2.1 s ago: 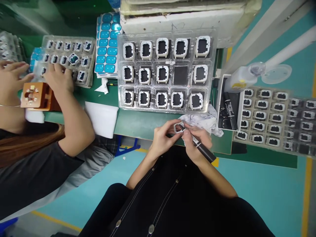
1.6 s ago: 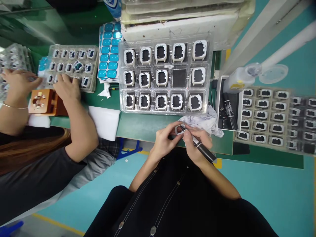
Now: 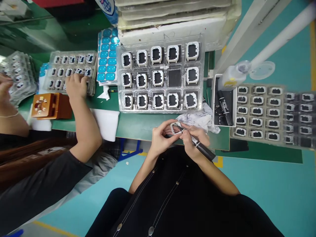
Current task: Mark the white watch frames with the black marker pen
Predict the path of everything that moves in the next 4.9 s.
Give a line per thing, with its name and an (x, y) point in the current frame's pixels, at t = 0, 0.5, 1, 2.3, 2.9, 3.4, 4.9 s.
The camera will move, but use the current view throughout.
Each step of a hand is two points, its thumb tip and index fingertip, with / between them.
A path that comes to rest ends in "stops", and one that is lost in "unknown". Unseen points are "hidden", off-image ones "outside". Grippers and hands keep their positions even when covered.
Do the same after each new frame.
black marker pen: (200, 146) (203, 146) (202, 145) (204, 146) (206, 145) (199, 141) (195, 142)
white watch frame: (176, 128) (175, 128) (174, 110) hidden (175, 76) stops
white watch frame: (192, 75) (192, 75) (192, 75) (192, 77) (171, 114) (175, 126) (176, 127)
left hand: (182, 134)/(177, 122) (183, 135)/(177, 122) (180, 119)/(176, 99) (192, 85)/(193, 71) (180, 131)/(174, 105) (179, 130)/(177, 120) (178, 130)/(178, 122)
right hand: (184, 131)/(184, 135) (187, 130)/(190, 133) (189, 130)/(190, 130) (190, 129)/(191, 131) (191, 129)/(195, 131) (183, 129)/(184, 132) (181, 127)/(179, 131)

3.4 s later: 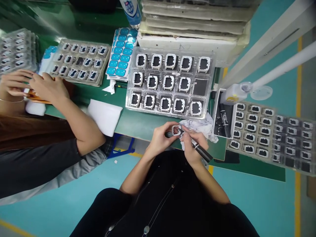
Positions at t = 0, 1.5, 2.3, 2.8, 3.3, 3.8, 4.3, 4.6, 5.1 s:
white watch frame: (176, 130) (177, 132) (178, 132) (178, 132) (177, 132) (177, 132) (189, 114) (201, 86) (200, 87)
left hand: (179, 135)/(179, 125) (178, 135)/(180, 127) (178, 135)/(180, 126) (182, 138)/(179, 125) (180, 136)/(180, 126) (181, 138)/(178, 125) (198, 125)/(197, 104) (206, 92)/(206, 72) (144, 64)/(139, 52)
right hand: (184, 134)/(185, 137) (183, 132)/(181, 136) (183, 132)/(182, 136) (186, 134)/(185, 139) (183, 133)/(183, 135) (185, 134)/(186, 138) (189, 132)/(188, 136) stops

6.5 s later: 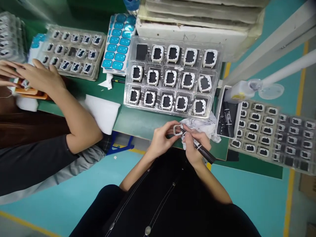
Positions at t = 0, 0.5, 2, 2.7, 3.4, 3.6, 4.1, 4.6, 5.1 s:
black marker pen: (201, 149) (198, 149) (197, 150) (200, 151) (198, 150) (198, 150) (199, 153) (195, 151) (198, 152)

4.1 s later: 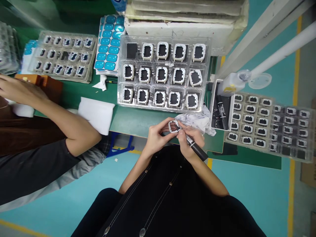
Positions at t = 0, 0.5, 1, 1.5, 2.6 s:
black marker pen: (195, 146) (190, 144) (193, 145) (193, 144) (200, 142)
right hand: (180, 131)/(180, 133) (177, 129)/(177, 129) (179, 129)/(179, 131) (179, 128)/(179, 130) (189, 127)/(192, 131)

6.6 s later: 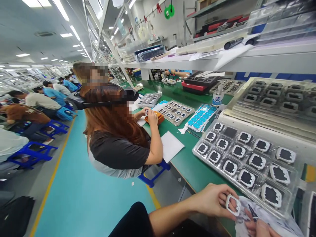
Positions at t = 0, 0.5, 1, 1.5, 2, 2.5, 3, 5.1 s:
white watch frame: (233, 205) (236, 205) (232, 206) (233, 207) (231, 207) (230, 206) (230, 205) (226, 198)
left hand: outside/(238, 201) (249, 229)/(238, 201) (242, 219)/(236, 202) (236, 215)/(238, 203) (236, 215)/(236, 203) (236, 215)/(235, 202) (237, 217)/(234, 200) (236, 219)/(228, 192)

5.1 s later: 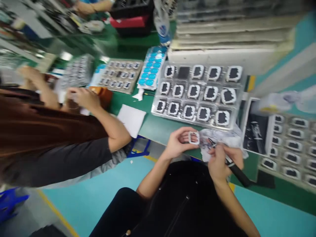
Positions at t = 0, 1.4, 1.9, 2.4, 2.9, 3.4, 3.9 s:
black marker pen: (232, 166) (232, 164) (230, 160) (228, 155) (234, 166) (225, 164) (224, 164)
white watch frame: (194, 138) (181, 71) stops
white watch frame: (197, 71) (197, 71) (197, 71) (201, 65) (196, 140) (199, 141) (199, 143)
left hand: (202, 150)/(195, 132) (187, 76)/(184, 63) (197, 74)/(195, 63) (203, 71)/(199, 62) (201, 150)/(199, 134) (202, 147)/(202, 136) (201, 147)/(202, 137)

